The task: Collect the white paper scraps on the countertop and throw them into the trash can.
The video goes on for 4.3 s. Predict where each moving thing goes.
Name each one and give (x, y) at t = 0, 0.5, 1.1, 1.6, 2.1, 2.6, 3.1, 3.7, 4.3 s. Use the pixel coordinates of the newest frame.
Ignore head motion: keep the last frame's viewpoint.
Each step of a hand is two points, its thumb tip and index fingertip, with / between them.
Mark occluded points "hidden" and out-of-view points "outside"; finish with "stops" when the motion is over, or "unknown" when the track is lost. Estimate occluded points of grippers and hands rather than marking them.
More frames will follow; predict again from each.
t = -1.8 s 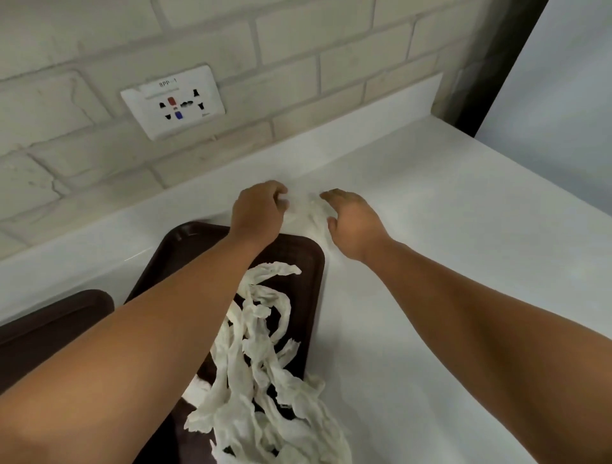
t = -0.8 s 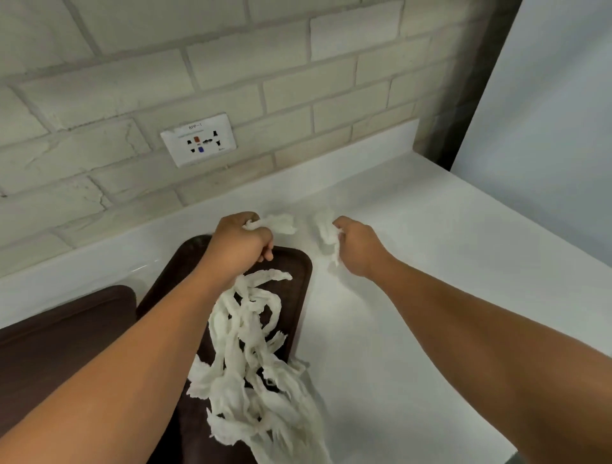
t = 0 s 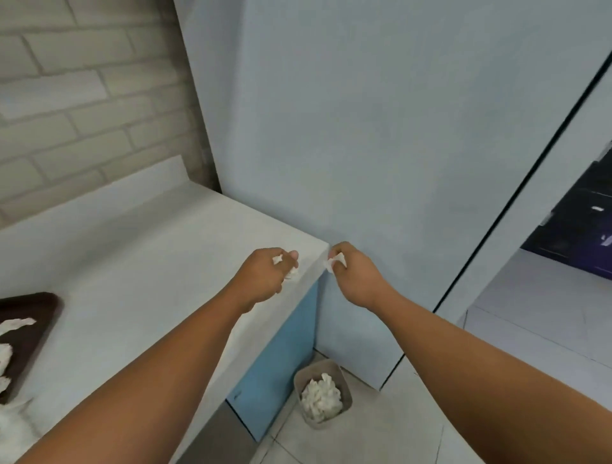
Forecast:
small white paper scrap: (286, 267) hidden hidden (322, 398) hidden hidden hidden hidden hidden
small white paper scrap: (335, 261) hidden hidden (359, 415) (329, 397) hidden hidden hidden hidden
left hand: (295, 249)/(295, 266) (350, 317)/(340, 349) (328, 373)/(328, 395) (319, 404)/(318, 381) (309, 406)/(307, 390) (327, 380)/(327, 362) (337, 319)/(331, 297) (144, 360)/(142, 334) outside
right hand: (337, 260)/(331, 261) (392, 317)/(411, 344) (362, 379)/(368, 397) (363, 416)/(355, 412) (331, 404)/(337, 389) (350, 384)/(352, 364) (356, 322)/(356, 299) (204, 338)/(196, 312) outside/(14, 420)

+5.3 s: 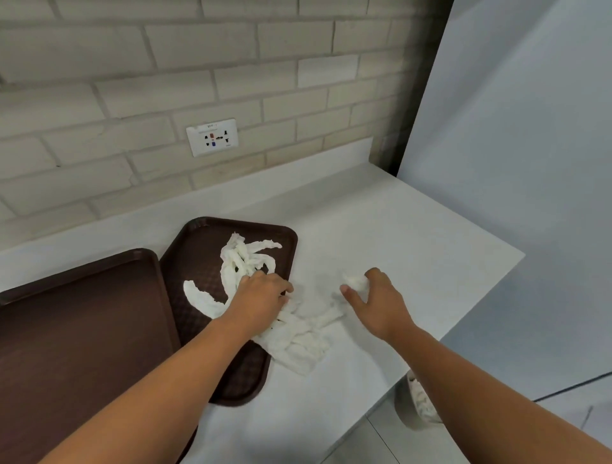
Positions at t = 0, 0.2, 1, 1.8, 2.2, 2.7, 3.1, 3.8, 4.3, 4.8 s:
white paper scrap: (290, 306) (294, 302) (360, 274) (551, 317) (500, 356) (458, 387) (435, 405) hidden hidden hidden
white paper scrap: (354, 286) (348, 315) (401, 301) hidden hidden hidden hidden hidden hidden hidden
left hand: (286, 293)/(293, 286) (295, 296)/(295, 290) (348, 279)/(340, 296) (572, 321)/(556, 324) (543, 347)/(544, 369) (474, 370)/(464, 390) (439, 389)/(444, 393) (435, 373)/(429, 382) (485, 373)/(477, 362) (521, 328)/(511, 307)
right hand: (345, 285)/(363, 281) (352, 320)/(362, 307) (413, 303)/(412, 320) (603, 339)/(603, 350) (592, 366)/outside (517, 386)/(534, 406) (484, 407)/(495, 421) (463, 402)/(467, 397) (499, 392)/(501, 376) (546, 343)/(540, 318)

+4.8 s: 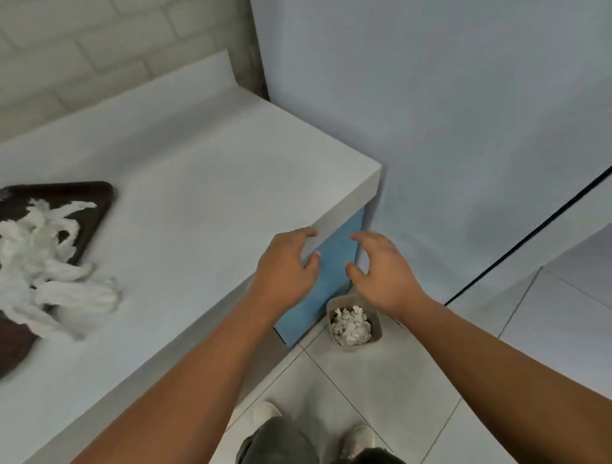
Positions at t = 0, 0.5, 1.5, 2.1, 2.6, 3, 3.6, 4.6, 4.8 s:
crumpled white paper scrap: hidden hidden outside outside (90, 229) hidden hidden (344, 316) hidden
crumpled white paper scrap: hidden hidden (52, 271) (90, 254) (152, 238) (273, 226) hidden hidden hidden
left hand: (316, 253)/(314, 230) (105, 287)/(110, 264) outside outside (80, 206)/(94, 213) (211, 214)/(199, 244) (364, 272)/(337, 293) (347, 309)/(350, 314) (343, 304)/(343, 307)
right hand: (347, 264)/(353, 236) (153, 283)/(156, 261) (66, 260)/(70, 267) (96, 253)/(102, 266) (170, 234)/(149, 234) (262, 233)/(260, 250) (425, 268)/(419, 296) (386, 319)/(384, 336) (379, 319)/(380, 335)

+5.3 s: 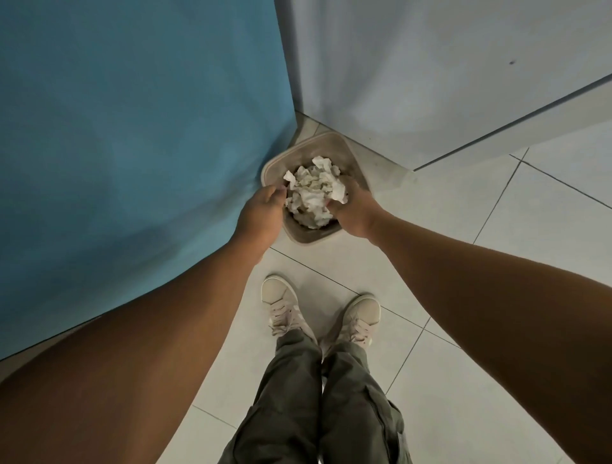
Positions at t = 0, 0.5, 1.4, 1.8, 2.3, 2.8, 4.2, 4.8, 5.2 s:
left hand: (280, 187)/(283, 188) (330, 186)/(320, 151) unknown
right hand: (322, 199)/(337, 176) (387, 203)/(402, 158) unknown

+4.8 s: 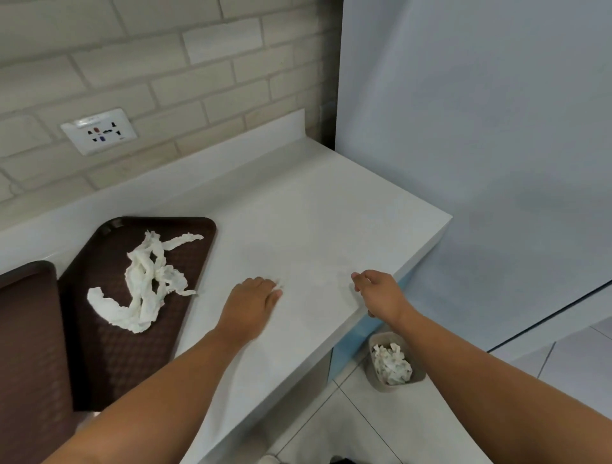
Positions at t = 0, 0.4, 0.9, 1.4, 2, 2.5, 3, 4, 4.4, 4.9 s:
twisted white paper strip: (277, 286) (364, 297) (457, 308) (426, 338) (404, 358) hidden hidden hidden hidden hidden
torn white paper scrap: hidden hidden hidden hidden (424, 377) (412, 354) hidden hidden hidden hidden
left hand: (278, 289)/(273, 291) (382, 285)/(368, 303) (446, 312)/(443, 313) (411, 340)/(404, 353) (400, 336)/(405, 350) (391, 337)/(390, 343) (408, 348)/(400, 340) (355, 279)/(348, 259) (185, 295)/(181, 277) (156, 286)/(136, 300)
right hand: (355, 272)/(360, 293) (424, 278)/(439, 301) (474, 307)/(488, 329) (434, 352)/(444, 367) (422, 376)/(425, 376) (408, 357)/(414, 351) (428, 364)/(433, 352) (376, 279)/(368, 253) (243, 294)/(236, 276) (185, 297)/(180, 286)

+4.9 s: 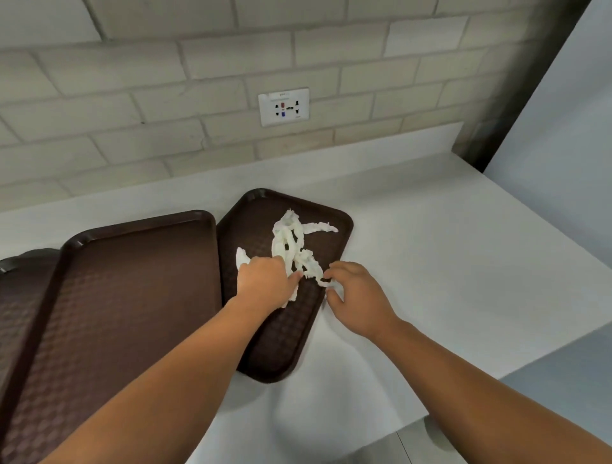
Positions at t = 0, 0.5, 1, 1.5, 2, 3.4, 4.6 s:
long white paper strip: (281, 247) (268, 213) (207, 243) (229, 238) (421, 285) (540, 431) (487, 412)
curved white paper strip: (242, 257) (242, 257) (246, 267) (289, 237) (487, 282) (589, 460) (496, 431)
left hand: (300, 268)/(277, 274) (257, 200)/(259, 213) (196, 165)/(192, 183) (220, 148)/(210, 170) (472, 200)/(476, 218) (531, 412)/(540, 409) (475, 407)/(481, 399)
right hand: (329, 289)/(324, 275) (309, 270)/(307, 257) (249, 280)/(250, 254) (292, 226)/(289, 234) (481, 272)/(485, 292) (600, 460)/(588, 452) (493, 439)/(495, 428)

